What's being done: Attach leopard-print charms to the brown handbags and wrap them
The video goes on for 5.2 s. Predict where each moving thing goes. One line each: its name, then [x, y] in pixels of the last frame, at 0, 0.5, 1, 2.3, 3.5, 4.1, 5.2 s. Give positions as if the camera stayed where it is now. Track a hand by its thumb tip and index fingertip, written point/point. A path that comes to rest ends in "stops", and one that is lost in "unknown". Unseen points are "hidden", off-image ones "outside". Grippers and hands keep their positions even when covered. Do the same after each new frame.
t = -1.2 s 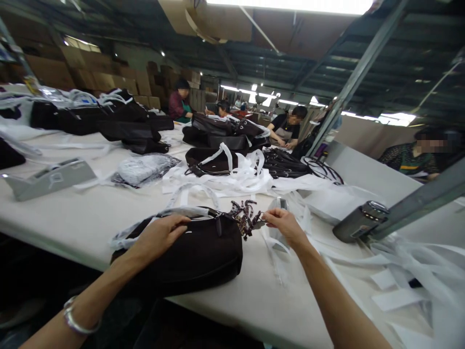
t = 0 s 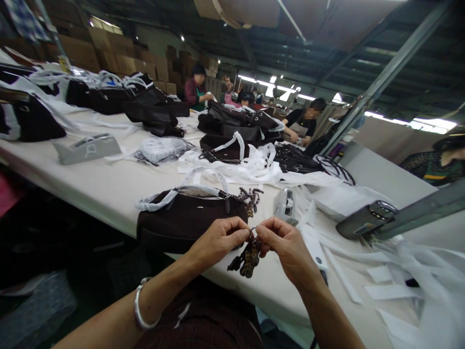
leopard-print charm with metal ring: [249, 256] [248, 252] [238, 241] [234, 243] [232, 257] [230, 244] [217, 245]
left hand: [252, 233]/[249, 239] [252, 230]/[248, 238] [247, 222]/[244, 231] [245, 222]/[242, 227] [244, 240]/[247, 234] [231, 231]/[233, 235] [224, 227]/[222, 232]
right hand: [257, 227]/[259, 235] [259, 226]/[255, 235] [258, 231]/[255, 235] [247, 233]/[246, 237] [242, 234]/[238, 235] [242, 228]/[241, 231] [237, 223]/[229, 228]

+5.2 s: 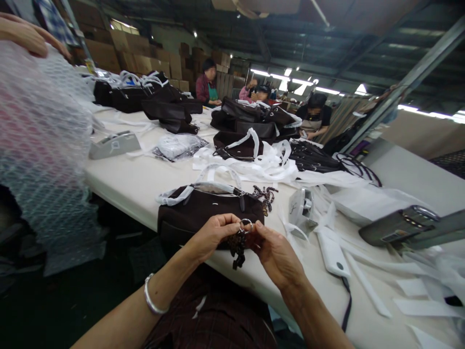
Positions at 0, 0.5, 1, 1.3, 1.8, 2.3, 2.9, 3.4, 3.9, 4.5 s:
leopard-print charm with metal ring: [238, 243] [237, 243] [231, 238] [229, 239] [229, 241] [235, 229] [243, 212] [244, 209] [243, 205] [241, 205]
left hand: [245, 226]/[241, 230] [241, 224]/[238, 229] [239, 217]/[243, 220] [242, 220]/[249, 224] [241, 220]/[243, 224] [233, 203]/[231, 208] [236, 198]/[237, 198] [245, 195]/[243, 195] [242, 195]/[242, 195] [241, 195]/[242, 195]
right hand: [258, 222]/[249, 227] [246, 233]/[246, 229] [246, 232]/[246, 231] [243, 233]/[244, 233] [243, 229]/[242, 231] [240, 209]/[239, 216] [247, 196]/[248, 201] [250, 196]/[249, 199] stops

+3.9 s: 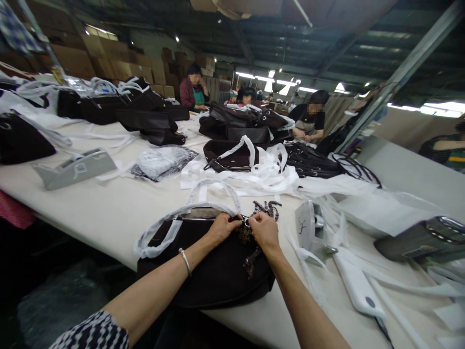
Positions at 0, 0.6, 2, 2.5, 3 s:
dark brown handbag with white-wrapped handles: [208, 263] [210, 264] [208, 269] [206, 274] [198, 271]
leopard-print charm with metal ring: [246, 236] [243, 235] [237, 245] [239, 253] hidden
left hand: [243, 223]/[244, 221] [242, 222]/[243, 221] [242, 238]/[237, 237] [247, 246]/[236, 244] [246, 246]/[241, 248]
right hand: [253, 219]/[252, 223] [252, 221]/[249, 223] [245, 239]/[244, 226] [247, 240]/[251, 236] [228, 278]/[226, 261]

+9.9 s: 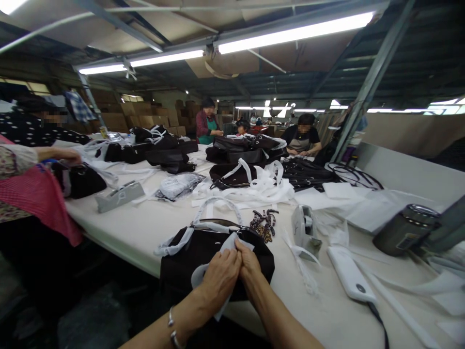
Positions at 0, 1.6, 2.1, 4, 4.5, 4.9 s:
white wrapping sheet: [219, 273] [212, 268] [213, 262] [220, 255] stops
left hand: [231, 260]/[239, 249] [228, 241]/[225, 245] [226, 246]/[231, 241] [228, 238]/[231, 240] [227, 238]/[228, 246] [226, 238]/[227, 245]
right hand: [234, 237]/[237, 243] [241, 245]/[233, 242] [232, 240]/[228, 231] unknown

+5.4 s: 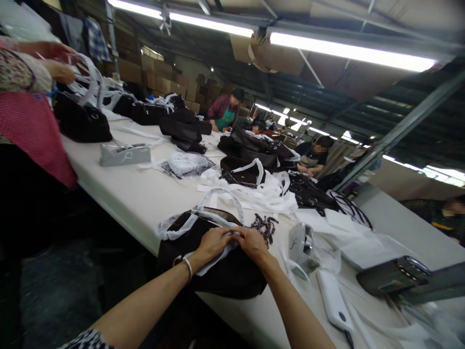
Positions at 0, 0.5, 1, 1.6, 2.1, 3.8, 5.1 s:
white wrapping sheet: [219, 253] [215, 260] [216, 252] [211, 252] [220, 247] [216, 244] [210, 244]
left hand: [233, 236]/[234, 234] [222, 243]/[221, 245] [220, 245]/[219, 244] [218, 252]/[212, 245] [210, 251]/[215, 246] [208, 252]/[211, 241] [203, 252]/[207, 230]
right hand: [235, 237]/[230, 230] [240, 244]/[235, 231] [224, 245]/[224, 244] [223, 244]/[222, 236] [223, 245]/[223, 241] [289, 253]/[291, 250] [213, 250]/[215, 237]

